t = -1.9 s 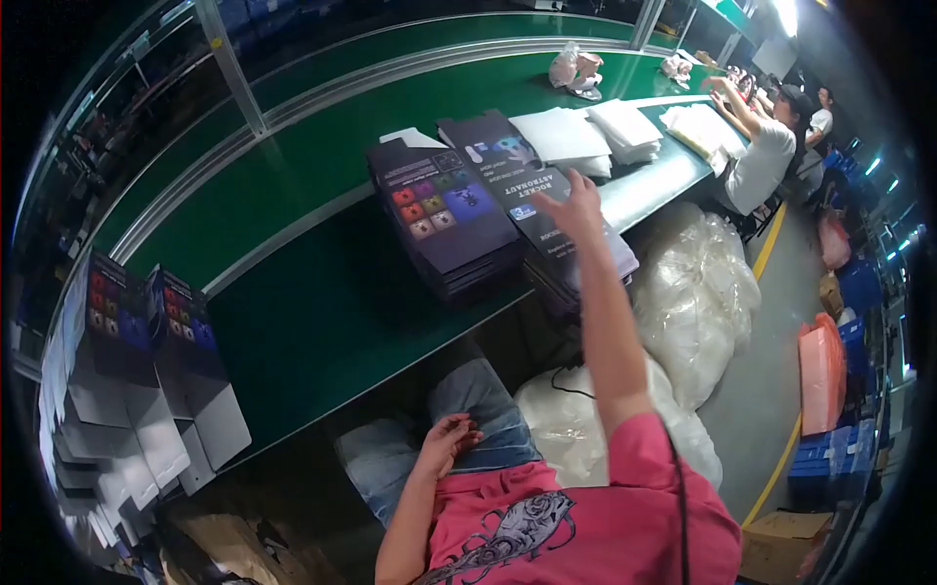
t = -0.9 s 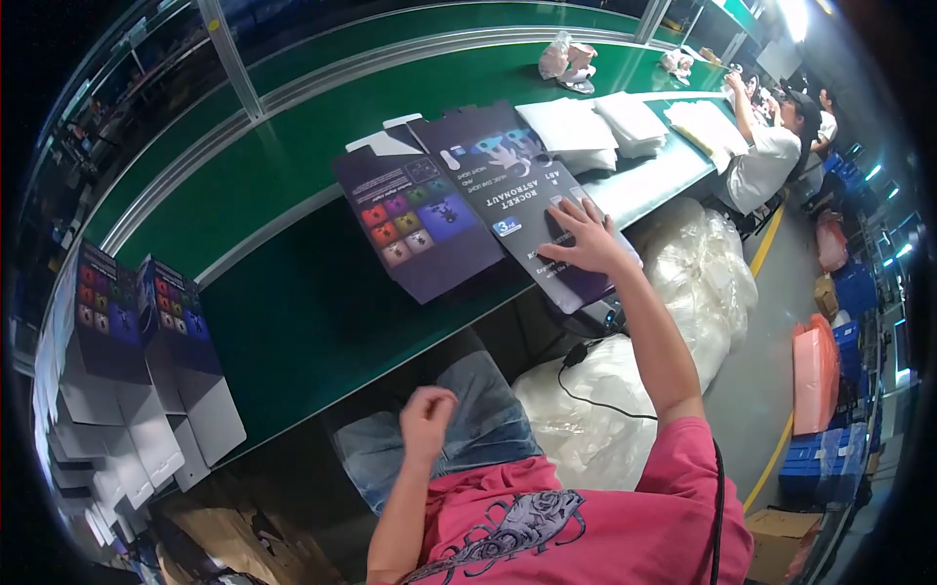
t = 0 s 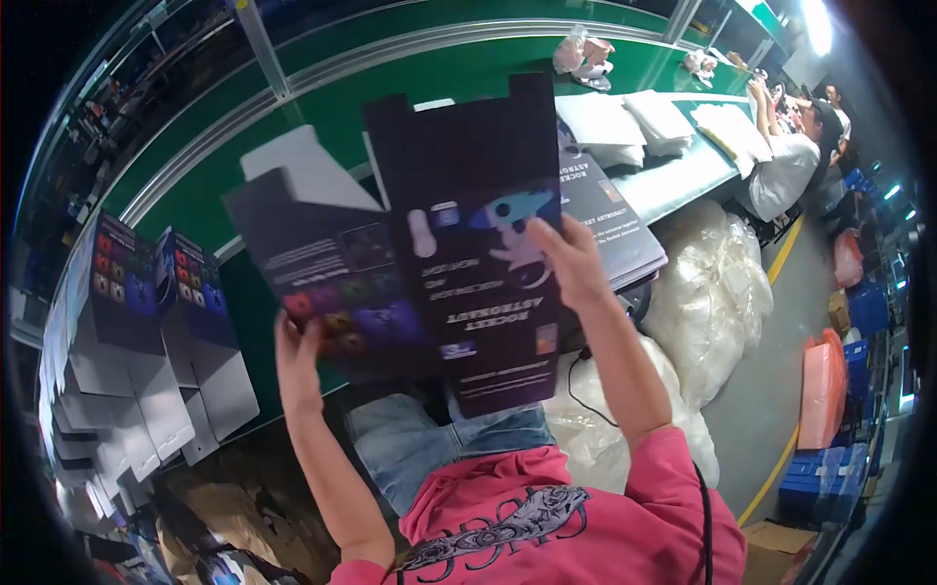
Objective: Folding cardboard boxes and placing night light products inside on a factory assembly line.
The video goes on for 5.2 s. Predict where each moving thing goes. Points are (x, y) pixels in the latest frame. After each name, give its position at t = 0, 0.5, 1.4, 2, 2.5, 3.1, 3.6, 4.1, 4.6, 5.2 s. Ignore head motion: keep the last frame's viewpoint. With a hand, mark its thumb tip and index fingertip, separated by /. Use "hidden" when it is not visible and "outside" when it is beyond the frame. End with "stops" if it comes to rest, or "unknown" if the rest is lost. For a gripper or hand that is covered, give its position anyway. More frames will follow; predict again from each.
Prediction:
dark printed Rocket Astronaut cardboard box: (417, 271) (372, 309) (340, 368) (340, 381) (337, 380) (346, 393) (349, 377) (342, 376) (355, 391) (357, 388)
left hand: (312, 318)/(287, 291) (231, 261)/(193, 253) (270, 449)/(254, 377) (319, 478)/(279, 405) (313, 461)/(270, 399) (306, 450)/(243, 396) (338, 423)/(317, 366) (328, 419)/(317, 369) (274, 432)/(272, 415) (300, 457)/(279, 412)
right hand: (530, 221)/(520, 219) (464, 359)/(454, 346) (412, 458)/(419, 344) (384, 420)/(389, 319) (375, 370)/(385, 290) (391, 418)/(359, 323) (365, 418)/(339, 362) (223, 282)/(230, 288) (330, 430)/(268, 327) (341, 401)/(258, 337)

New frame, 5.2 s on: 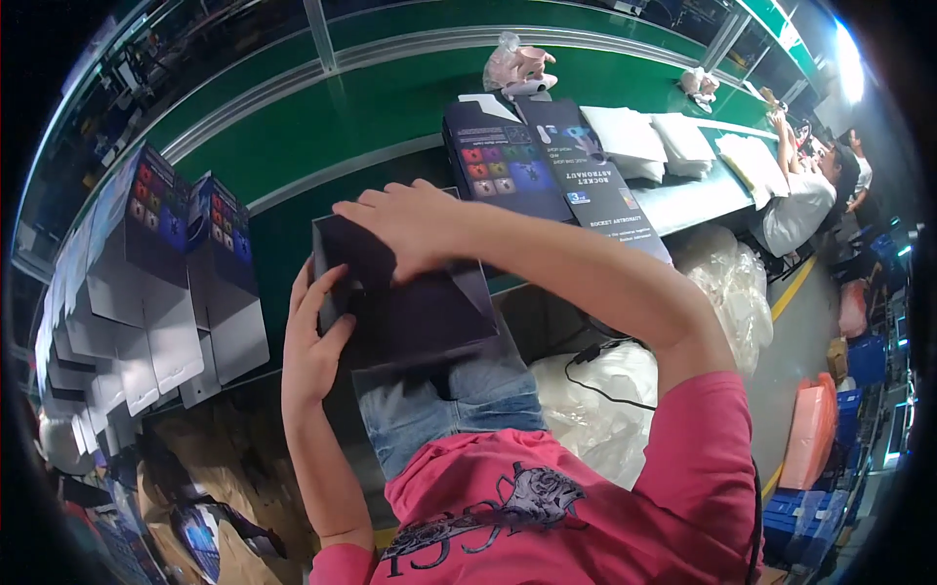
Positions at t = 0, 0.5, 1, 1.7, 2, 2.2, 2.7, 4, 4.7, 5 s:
dark printed Rocket Astronaut cardboard box: (406, 290) (415, 325) (330, 211) (355, 181) (348, 190) (344, 207) (338, 216) (385, 193) (392, 181) (393, 173)
white foam sheet: (624, 133) (624, 133) (624, 133) (624, 133) (624, 133) (620, 129) (615, 119) (604, 44) (399, 238) (407, 244)
left hand: (346, 323)/(342, 271) (354, 357)/(326, 317) (329, 362)/(268, 313) (315, 172)/(294, 159) (304, 185)/(292, 184) (293, 203)/(280, 204) (287, 214)/(275, 217) (320, 214)/(306, 200) (338, 228)/(323, 209) (342, 235)/(328, 215)
right hand: (401, 279)/(342, 204) (451, 222)/(442, 232) (482, 184)/(491, 203) (646, 154)/(679, 164) (645, 157)/(668, 168) (653, 159)/(664, 162) (585, 142)/(613, 118) (637, 47)/(631, 29) (420, 221)/(421, 220) (424, 242)/(420, 234)

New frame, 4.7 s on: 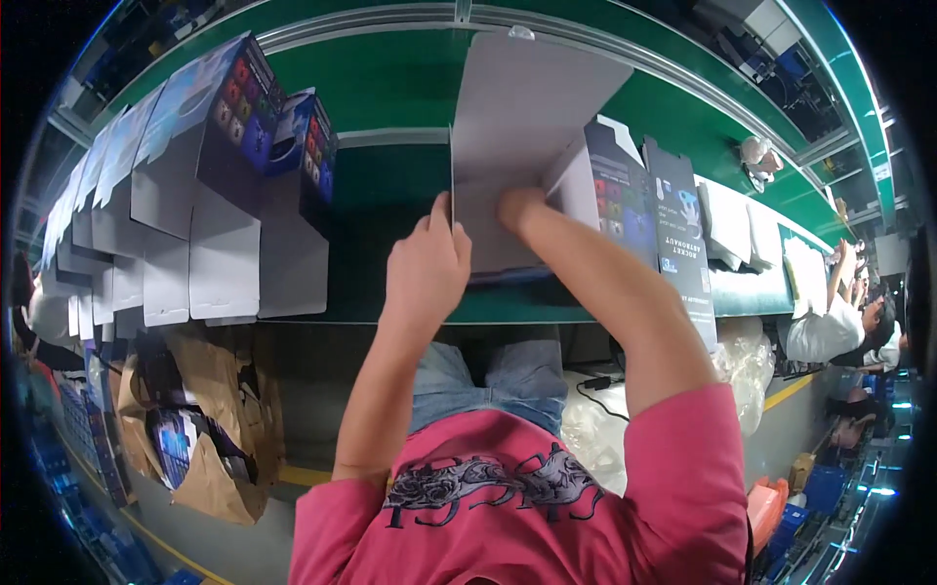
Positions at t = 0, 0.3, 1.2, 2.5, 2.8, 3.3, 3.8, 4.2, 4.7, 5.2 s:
dark printed Rocket Astronaut cardboard box: (520, 190) (516, 178) (519, 183) (536, 200) (529, 202) (522, 85) (531, 54) stops
dark printed Rocket Astronaut cardboard box: (654, 227) (654, 227) (654, 227) (654, 227) (654, 227) (654, 227) (654, 227) (654, 227) (658, 240) (665, 260)
white foam sheet: (490, 234) (496, 242) (521, 215) hidden (520, 236) hidden hidden hidden hidden hidden
left hand: (459, 227)/(445, 197) (460, 235)/(447, 204) (478, 243)/(459, 210) (476, 261)/(464, 233) (477, 244)/(466, 223) (451, 249)/(438, 226) (445, 251)/(435, 228) (451, 248)/(439, 224) (593, 246)/(570, 217) (589, 284)/(564, 249)
right hand: (514, 223)/(513, 220) (510, 244)/(507, 232) (491, 279)/(462, 224) (520, 255)/(516, 228) (577, 268)/(597, 235) (623, 100)/(630, 115) (565, 104)/(573, 95) (709, 276)/(719, 277) (692, 289)/(687, 284) (695, 296)/(693, 289)

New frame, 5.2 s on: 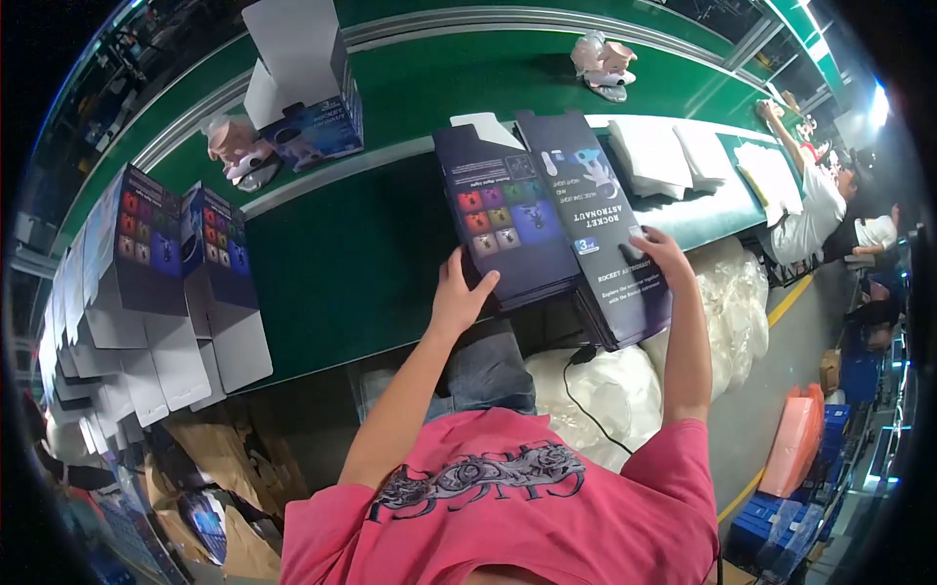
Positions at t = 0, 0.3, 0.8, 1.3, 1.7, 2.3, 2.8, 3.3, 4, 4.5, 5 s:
dark printed Rocket Astronaut cardboard box: (564, 222) (564, 223) (566, 220) (573, 217) (568, 211) (569, 198) (585, 164) (539, 218) (536, 203) (521, 209) (485, 248)
left hand: (493, 274)/(460, 247) (499, 265)/(479, 239) (498, 261)/(490, 241) (481, 256)/(474, 238) (442, 224)/(415, 206) (373, 140)/(276, 136) (499, 195)/(403, 103) (447, 302)/(354, 206) (426, 265)/(412, 159) (407, 251)/(442, 166) (467, 260)/(433, 200)
right hand: (629, 243)/(628, 236) (625, 239)/(629, 226) (632, 224)/(645, 217) (649, 213)/(662, 209) (664, 206)/(668, 231) (644, 162)/(628, 159) (578, 182)/(575, 142) (534, 240)/(541, 166) (524, 245)/(503, 183) (518, 237)/(494, 181) (486, 259)/(463, 215)

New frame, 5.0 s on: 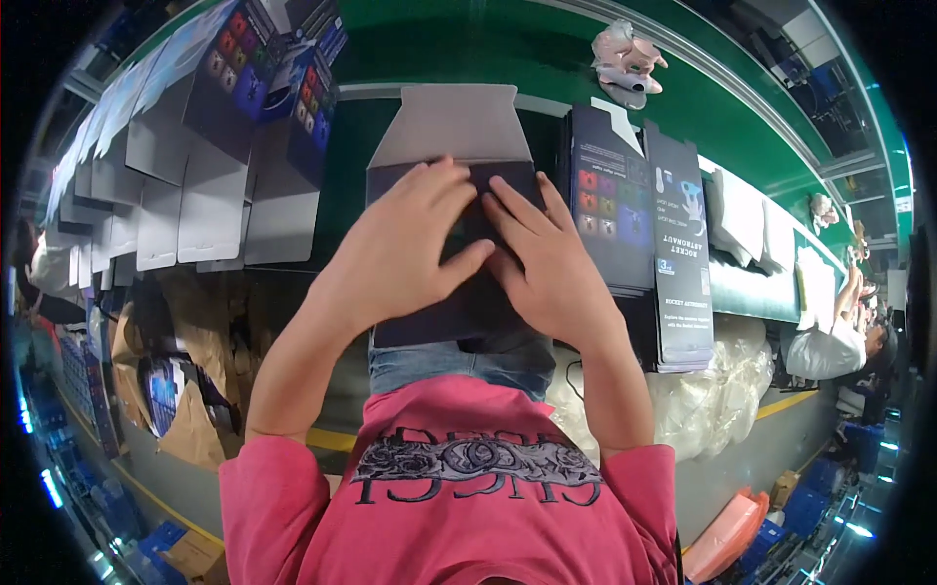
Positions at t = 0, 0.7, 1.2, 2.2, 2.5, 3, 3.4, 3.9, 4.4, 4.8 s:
dark printed Rocket Astronaut cardboard box: (461, 249) (463, 261) (456, 311) (499, 269) (502, 254) (480, 277) (445, 112) (392, 134) (416, 135) (428, 213)
white foam sheet: (739, 214) (739, 214) (739, 214) (739, 214) (739, 214) (739, 214) (739, 214) (739, 214) (763, 192) (491, 85)
left hand: (476, 245)/(470, 178) (470, 268)/(464, 227) (379, 293)/(380, 266) (443, 340)/(410, 276) (443, 330)/(406, 265) (401, 418)/(352, 295) (290, 301)/(304, 163) (320, 185)/(325, 160) (343, 180)/(343, 145) (400, 172)/(387, 133)
right hand: (497, 252)/(494, 203) (428, 224)/(414, 190) (451, 278)/(424, 216) (500, 252)/(475, 165) (498, 226)/(477, 146) (534, 254)/(460, 107) (481, 279)/(437, 250) (724, 182)/(752, 183) (776, 212)/(777, 217) (655, 115)/(664, 88)

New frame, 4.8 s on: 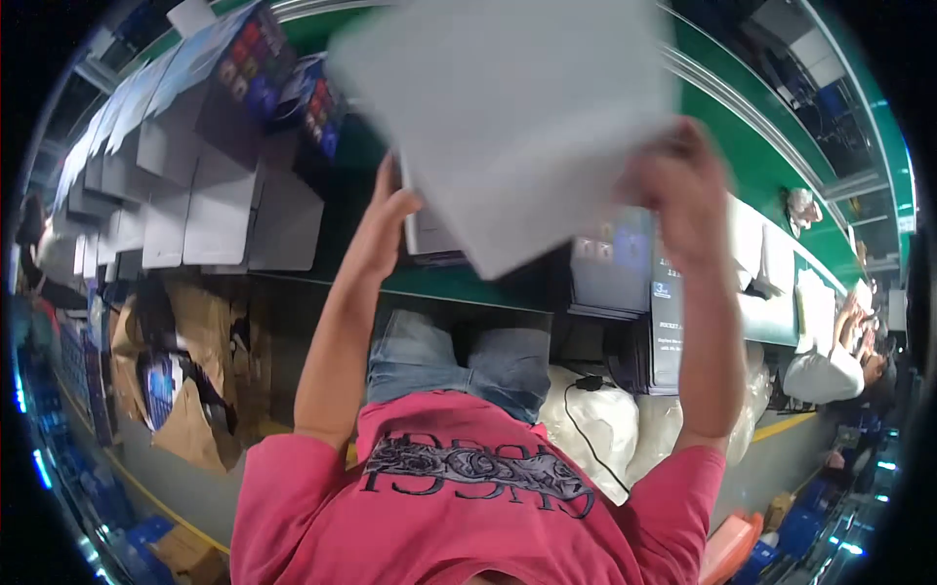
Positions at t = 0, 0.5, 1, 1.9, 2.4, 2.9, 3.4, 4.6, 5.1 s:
dark printed Rocket Astronaut cardboard box: (436, 237) (386, 187) (410, 150) (471, 178) (458, 62) (523, 36) (544, 24) stops
dark printed Rocket Astronaut cardboard box: (644, 271) (644, 271) (644, 271) (644, 271) (644, 271) (644, 271) (644, 271) (656, 268) (641, 240)
white foam sheet: (505, 117) (489, 202) (477, 223) (488, 211) hidden hidden hidden hidden hidden
left hand: (412, 196)/(400, 157) (432, 203)/(418, 144) (426, 211)/(416, 149) (444, 221)/(430, 146) (413, 73)/(403, 36) outside (561, 163)/(538, 127) (579, 240)/(582, 208) (525, 96)/(479, 81)
right hand: (656, 151)/(665, 124) (524, 204)/(524, 201) (494, 247)/(485, 218) (471, 267)/(440, 226) (583, 217)/(598, 179) (651, 417)/(659, 410) (701, 302)/(711, 305) (706, 287)/(711, 291) (688, 325)/(687, 318)

